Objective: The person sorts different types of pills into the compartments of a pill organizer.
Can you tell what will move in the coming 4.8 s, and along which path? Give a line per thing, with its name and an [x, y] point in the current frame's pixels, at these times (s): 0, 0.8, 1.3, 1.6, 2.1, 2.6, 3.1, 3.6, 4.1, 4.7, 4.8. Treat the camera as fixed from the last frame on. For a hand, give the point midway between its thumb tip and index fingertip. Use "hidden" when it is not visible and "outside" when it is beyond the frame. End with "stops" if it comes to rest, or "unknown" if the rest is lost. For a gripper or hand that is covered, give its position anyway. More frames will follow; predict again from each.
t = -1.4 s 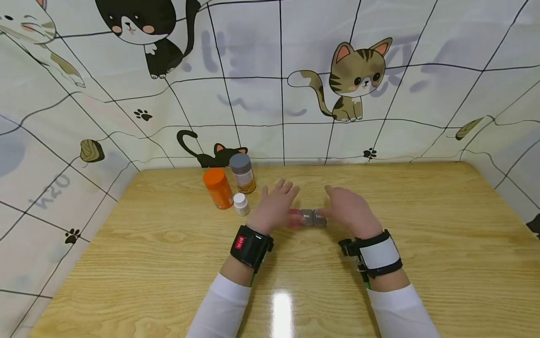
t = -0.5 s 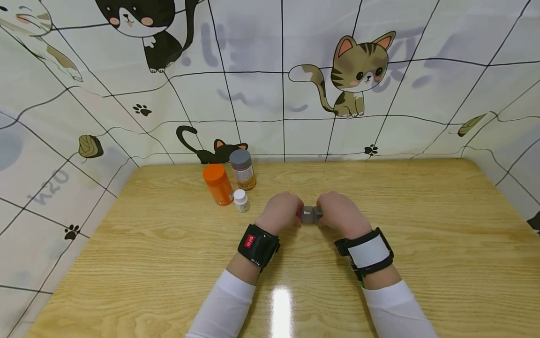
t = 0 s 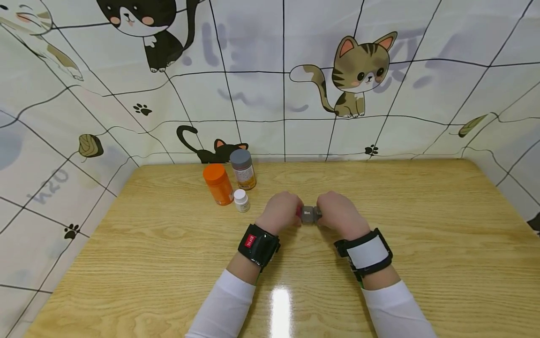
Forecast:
labeled pill bottle with gray neck: [245, 175] [245, 175] [245, 175] [245, 175] [245, 175] [248, 175] [252, 176] [276, 176] [311, 239] stops
gray bottle cap with orange interior: [240, 159] [240, 159] [240, 159] [240, 159] [240, 159] [246, 158] [250, 156] [273, 157] [309, 218] [311, 222] [311, 223]
left hand: [303, 220] [303, 222] [303, 222] [303, 221] [305, 217] [264, 159] [255, 157] [279, 156] [317, 215] [319, 225] [320, 228]
right hand: [326, 221] [326, 198] [326, 191] [326, 191] [329, 187] [339, 199] [338, 201] [331, 190] [318, 229] stops

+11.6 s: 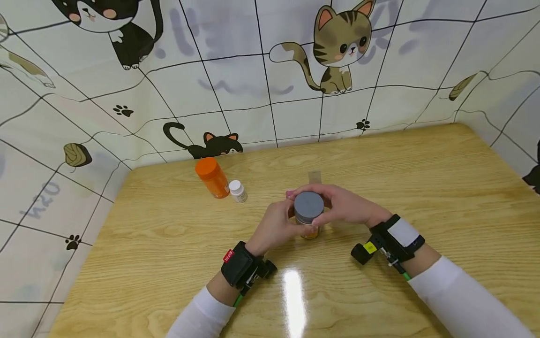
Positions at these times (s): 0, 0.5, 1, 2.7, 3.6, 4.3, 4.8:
pink and gray pill organizer: [292, 193] [292, 193] [292, 193] [292, 193] [292, 193] [292, 193] [307, 195]
labeled pill bottle with gray neck: [309, 227] [308, 225] [309, 225] [309, 220] [311, 220] [311, 220] [336, 194]
gray bottle cap with orange interior: [309, 205] [308, 204] [308, 204] hidden [412, 208] stops
left hand: [317, 217] [315, 216] [316, 216] [317, 216] [313, 215] [301, 196] [303, 204]

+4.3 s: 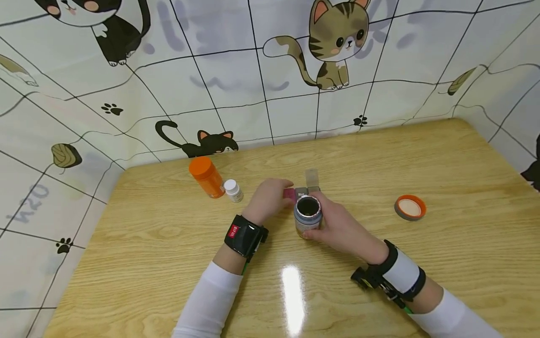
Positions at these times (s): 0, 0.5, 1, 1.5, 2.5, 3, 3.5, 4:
labeled pill bottle with gray neck: [308, 220] [333, 193] [333, 188] [324, 182] [323, 173] [326, 177] [332, 185] [331, 198]
right hand: [306, 217] [332, 194] [337, 184] [327, 177] [319, 175] [325, 175] [336, 179] [332, 195]

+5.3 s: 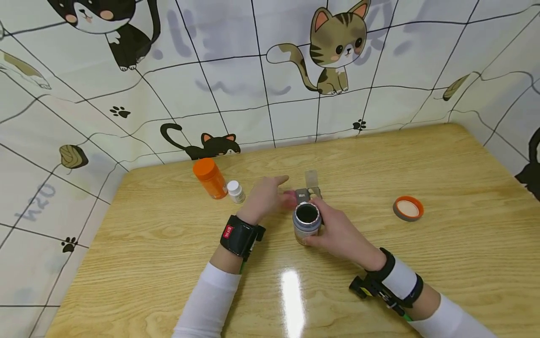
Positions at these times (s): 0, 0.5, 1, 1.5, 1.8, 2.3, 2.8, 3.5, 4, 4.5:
gray bottle cap with orange interior: [408, 208] [408, 208] [408, 208] [409, 208] [410, 208] [411, 202] [336, 202] [320, 210] [309, 214] [309, 212]
left hand: [296, 188] [316, 221] stops

